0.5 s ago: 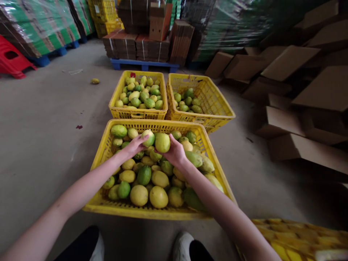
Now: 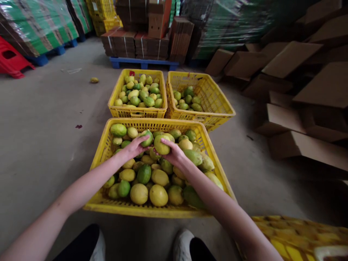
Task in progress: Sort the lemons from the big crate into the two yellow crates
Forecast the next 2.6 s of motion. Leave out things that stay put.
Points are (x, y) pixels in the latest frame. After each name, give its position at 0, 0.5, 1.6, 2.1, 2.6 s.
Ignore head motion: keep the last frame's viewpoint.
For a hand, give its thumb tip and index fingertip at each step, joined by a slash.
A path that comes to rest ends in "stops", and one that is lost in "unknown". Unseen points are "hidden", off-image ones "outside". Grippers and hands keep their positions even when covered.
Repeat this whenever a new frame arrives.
green-yellow lemon: (146, 138) (143, 139) (138, 136) (138, 137) (144, 135)
large yellow lemon: (162, 144) (161, 141) (167, 143) (170, 146) (168, 142)
left hand: (148, 136)/(150, 135) (141, 132)/(149, 131) (135, 129)/(140, 129) (136, 130)/(143, 129) (139, 131)/(145, 128)
right hand: (157, 140)/(159, 138) (165, 133)/(161, 133) (168, 132)/(165, 134) (173, 134)/(169, 136) (172, 134)/(163, 132)

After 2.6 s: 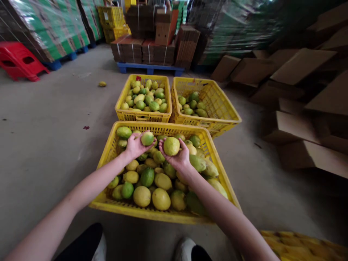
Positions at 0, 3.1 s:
left hand: (143, 134)/(149, 131) (127, 143)/(133, 132)
right hand: (175, 139)/(166, 136) (171, 183)/(171, 172)

